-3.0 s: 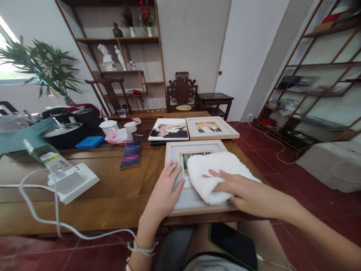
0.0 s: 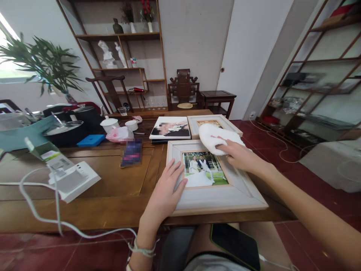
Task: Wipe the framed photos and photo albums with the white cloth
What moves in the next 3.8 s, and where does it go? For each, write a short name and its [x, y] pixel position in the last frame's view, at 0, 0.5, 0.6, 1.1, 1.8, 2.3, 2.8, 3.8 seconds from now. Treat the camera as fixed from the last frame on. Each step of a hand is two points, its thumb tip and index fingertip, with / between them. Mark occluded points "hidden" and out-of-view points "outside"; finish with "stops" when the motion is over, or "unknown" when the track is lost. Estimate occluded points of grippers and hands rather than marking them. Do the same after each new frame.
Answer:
white fluffy cloth: [219, 139] [234, 171] [236, 184] [216, 159] [224, 189] [210, 165] [202, 165] [218, 143]
left hand: [186, 179]/[187, 166] [186, 179]/[187, 167] [186, 179]/[186, 167] [186, 179]/[186, 166] [186, 178]/[185, 166] [185, 176]/[186, 165] [184, 175]/[181, 158] [184, 178]/[185, 166]
right hand: [232, 157]/[213, 151] [251, 192]/[224, 193] [261, 209]/[232, 210] [224, 177]/[203, 172] [231, 211]/[207, 211] [224, 185]/[198, 183] [211, 186]/[189, 185] [231, 162]/[210, 161]

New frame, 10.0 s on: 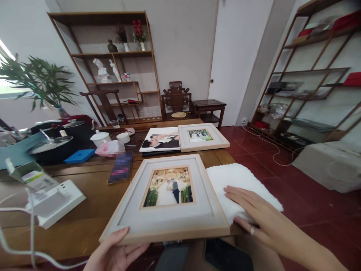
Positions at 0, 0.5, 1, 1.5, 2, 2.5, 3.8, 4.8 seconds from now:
white fluffy cloth: [243, 188] [263, 176] [230, 172] [230, 171] [230, 172] [215, 147] [207, 152] [210, 166]
wooden framed photo of couple under golden arch: hidden [176, 188] [190, 187] stops
right hand: [239, 218]/[224, 198] [276, 194]/[267, 182] [231, 191]/[212, 180] [227, 190]/[212, 180] [227, 191]/[212, 181] [223, 162]/[207, 156] [207, 163]/[195, 157] [219, 185]/[197, 175]

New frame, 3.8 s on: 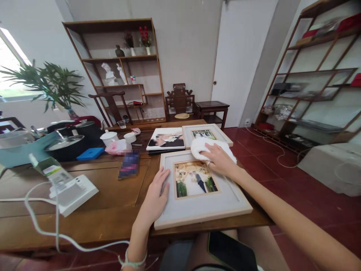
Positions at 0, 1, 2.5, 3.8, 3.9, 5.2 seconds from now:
white fluffy cloth: [211, 150] [214, 163] [206, 148] [211, 159] [212, 172] [209, 152]
right hand: [211, 160]/[200, 155] [223, 180]/[201, 171] [210, 161]/[196, 154] [212, 175]/[196, 171] [215, 192]/[198, 189] [213, 167]/[198, 162]

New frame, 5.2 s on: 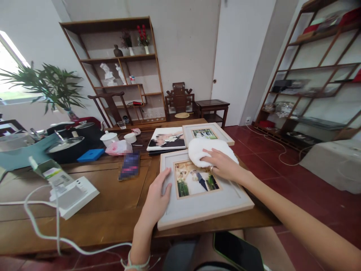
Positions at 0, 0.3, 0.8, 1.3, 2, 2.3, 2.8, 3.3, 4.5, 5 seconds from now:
white fluffy cloth: [210, 152] [219, 181] [216, 158] [212, 165] [201, 158] [199, 156] [206, 200] [196, 156] [203, 168] [196, 169]
right hand: [215, 167]/[200, 162] [226, 201]/[206, 201] [222, 174]/[203, 165] [214, 183]/[200, 181] [215, 172]/[193, 169] [209, 168]/[190, 168] [229, 220]/[205, 228] [215, 167]/[195, 165] [214, 183]/[192, 179] [206, 185]/[188, 187]

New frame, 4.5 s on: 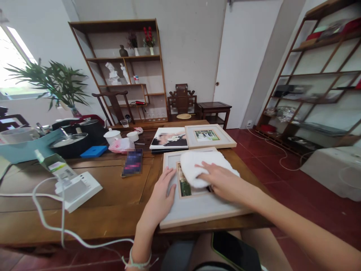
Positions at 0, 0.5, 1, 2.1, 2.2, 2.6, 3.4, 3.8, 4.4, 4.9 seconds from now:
white fluffy cloth: [206, 167] [199, 168] [205, 188] [204, 186] [203, 171] [191, 167] [216, 169] [178, 153] [219, 148] [214, 152]
right hand: [217, 182]/[194, 178] [208, 184]/[190, 186] [223, 212]/[197, 210] [218, 213]/[191, 206] [211, 192]/[188, 185] [194, 185]/[175, 180] [235, 187]/[212, 188] [187, 162]/[175, 163] [231, 157]/[214, 157] [220, 166]/[207, 162]

